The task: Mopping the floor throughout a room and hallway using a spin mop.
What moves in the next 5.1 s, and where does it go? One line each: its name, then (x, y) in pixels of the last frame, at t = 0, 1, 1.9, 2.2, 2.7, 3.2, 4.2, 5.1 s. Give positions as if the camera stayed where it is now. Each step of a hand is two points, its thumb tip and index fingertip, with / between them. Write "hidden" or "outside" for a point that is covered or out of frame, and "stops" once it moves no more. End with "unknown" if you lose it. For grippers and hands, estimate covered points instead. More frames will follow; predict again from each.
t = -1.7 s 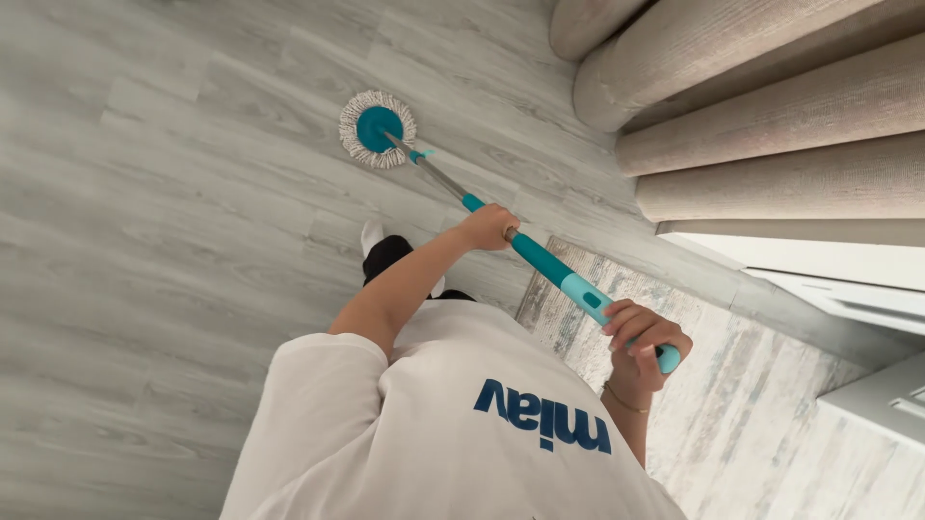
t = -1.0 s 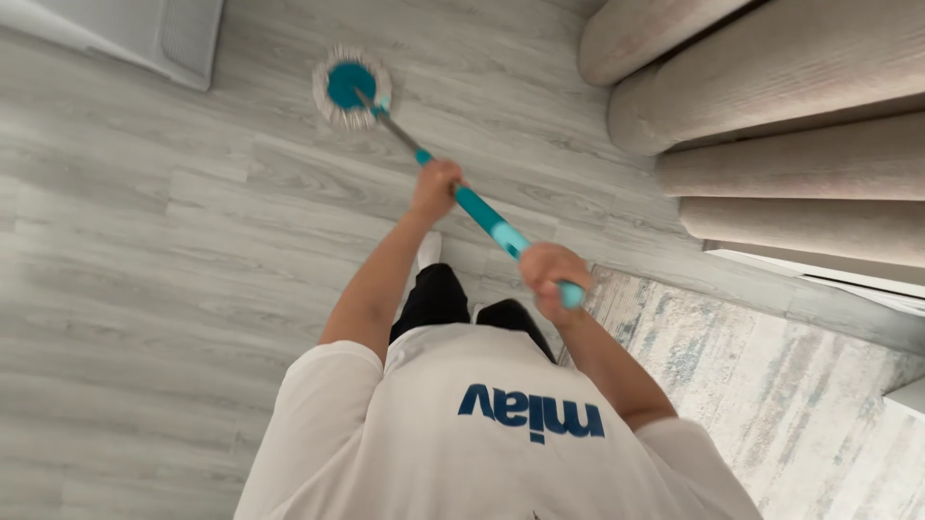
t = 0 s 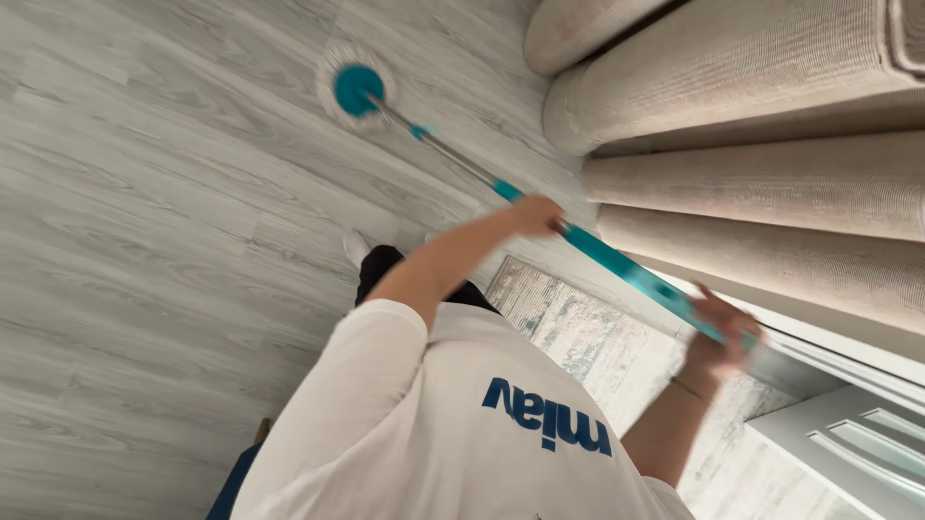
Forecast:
teal spin mop: (506, 191) (88, 154) (371, 197) (507, 216) (400, 183) (151, 148) outside outside
left hand: (555, 236)/(552, 225) (223, 175)/(174, 144) (449, 197)/(440, 188) (595, 233)/(583, 223) (493, 195)/(482, 192) (285, 154)/(272, 153) (88, 86)/(54, 63) (45, 168)/(13, 147)
right hand: (735, 325)/(723, 323) (210, 181)/(216, 180) (553, 227)/(554, 225) (825, 252)/(787, 265) (678, 199)/(649, 221) (307, 160)/(323, 177) outside outside

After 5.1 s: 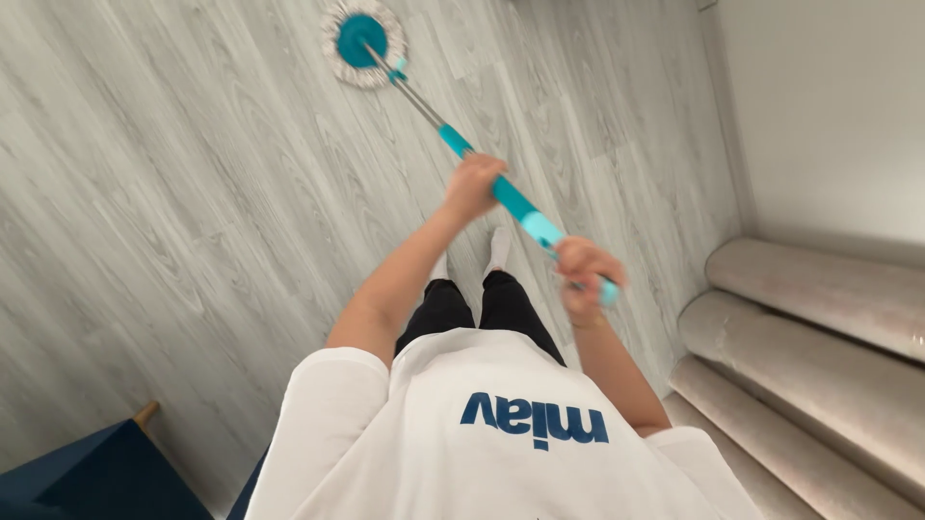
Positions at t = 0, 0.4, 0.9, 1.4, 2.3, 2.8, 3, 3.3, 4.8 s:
teal spin mop: (454, 140) (425, 139) (555, 287) (637, 376) (269, 321) (340, 350) (413, 353) (549, 360) (277, 448)
left hand: (498, 189)/(504, 171) (449, 205)/(440, 157) (562, 306)/(572, 293) (669, 421)/(680, 407) (330, 310)/(308, 287) (385, 324)/(380, 311) (456, 328)/(455, 325) (608, 366)/(602, 362) (340, 391)/(319, 388)
right hand: (587, 272)/(582, 277) (491, 270)/(502, 276) (668, 436)/(671, 440) outside (365, 404)/(374, 403) (454, 454)/(461, 456) (559, 472)/(564, 470) (860, 518)/(810, 504) outside

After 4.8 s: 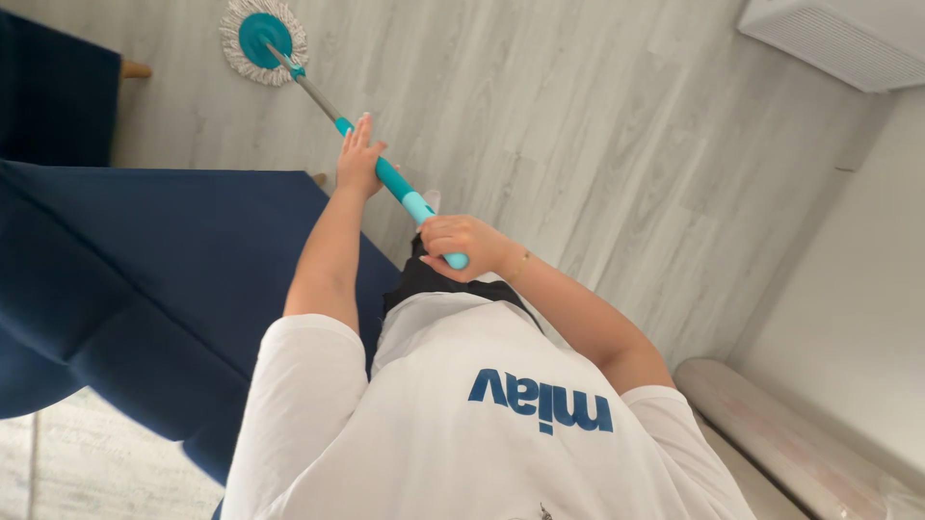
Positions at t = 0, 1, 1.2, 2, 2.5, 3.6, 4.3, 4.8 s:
teal spin mop: (344, 127) (610, 240) (599, 174) outside (558, 126) (621, 101) (687, 45) (649, 264)
left hand: (393, 165)/(380, 143) (624, 301)/(619, 293) (611, 239)/(601, 232) (469, 60)/(478, 83) (561, 151)/(550, 155) (590, 145)/(579, 148) (601, 136)/(593, 153) (632, 256)/(619, 261)
right hand: (426, 261)/(443, 259) (822, 468)/(773, 443) (792, 369)/(743, 357) (484, 111)/(492, 109) (594, 279)/(606, 288) (654, 258)/(664, 269) (619, 190)/(634, 192) (684, 453)/(692, 464)

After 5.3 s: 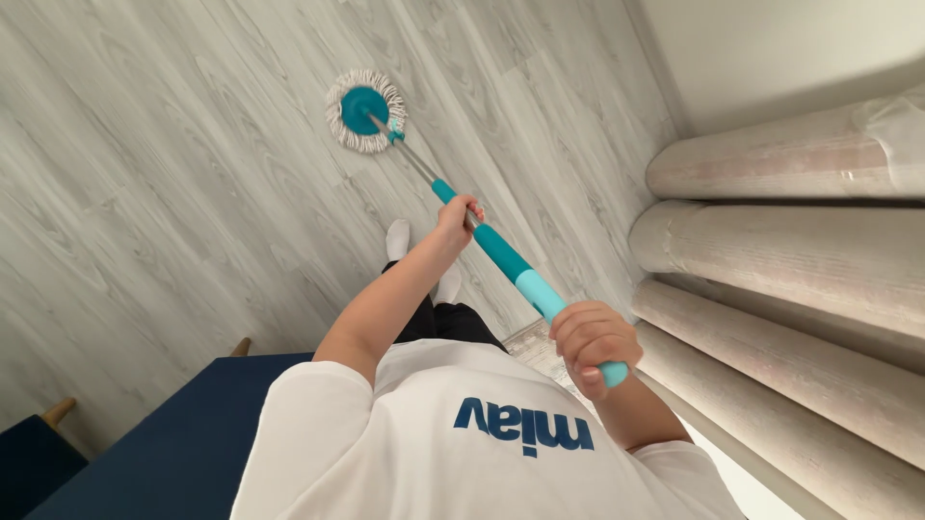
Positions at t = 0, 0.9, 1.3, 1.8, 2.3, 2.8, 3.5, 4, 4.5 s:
teal spin mop: (444, 192) (317, 1) (446, 159) (592, 304) (514, 240) (273, 198) (414, 284) (617, 319) (469, 289)
left hand: (474, 200)/(469, 203) (369, 129)/(359, 116) (489, 215)/(485, 170) (628, 340)/(621, 328) (562, 259)/(555, 252) (345, 215)/(321, 190) (482, 285)/(480, 278) (677, 341)/(676, 327) (527, 277)/(520, 276)
right hand: (583, 369)/(581, 364) (391, 134)/(404, 141) (545, 278)/(555, 288) outside/(852, 504) (799, 336)/(758, 339) (401, 245)/(405, 248) (558, 347)/(560, 344) outside (729, 272)/(704, 283)

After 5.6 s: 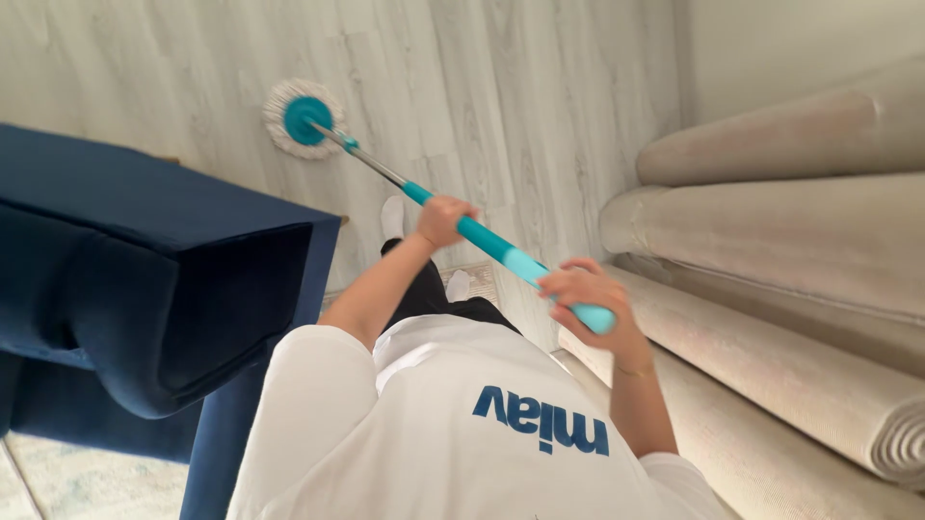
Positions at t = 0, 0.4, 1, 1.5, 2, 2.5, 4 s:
teal spin mop: (416, 192) (513, 223) (415, 43) outside (452, 167) (519, 311) (514, 277)
left hand: (476, 217)/(468, 219) (558, 254)/(534, 257) (447, 105)/(441, 100) (411, 93)/(414, 63) (492, 275)/(495, 260) (566, 437)/(566, 421) (582, 430)/(586, 419)
right hand: (548, 308)/(562, 312) (676, 409)/(664, 402) (465, 167)/(472, 181) (380, 96)/(396, 99) (477, 297)/(489, 306) outside/(573, 517) (620, 453)/(629, 455)

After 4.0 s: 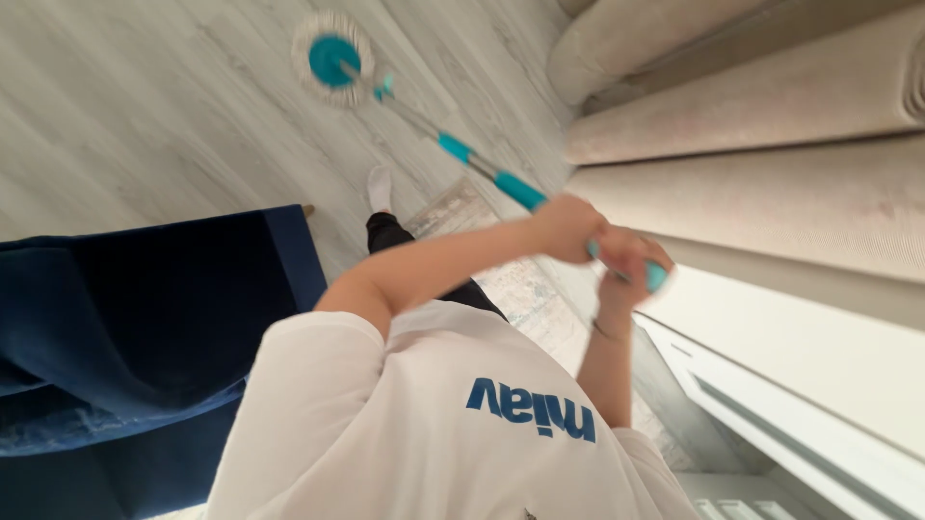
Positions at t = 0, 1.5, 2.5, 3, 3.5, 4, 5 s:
teal spin mop: (455, 147) (252, 121) (573, 216) (465, 8) outside (533, 187) (455, 166)
left hand: (591, 254)/(591, 243) (357, 182)/(344, 176) (665, 297)/(632, 291) (525, 111)/(510, 106) (436, 139)/(441, 85) (542, 229)/(552, 215) (514, 200)/(515, 189)
right hand: (638, 256)/(647, 253) (343, 234)/(356, 233) (772, 397)/(738, 381) (542, 150)/(548, 153) (440, 152)/(456, 141) (627, 331)/(631, 332) (685, 247)/(649, 254)

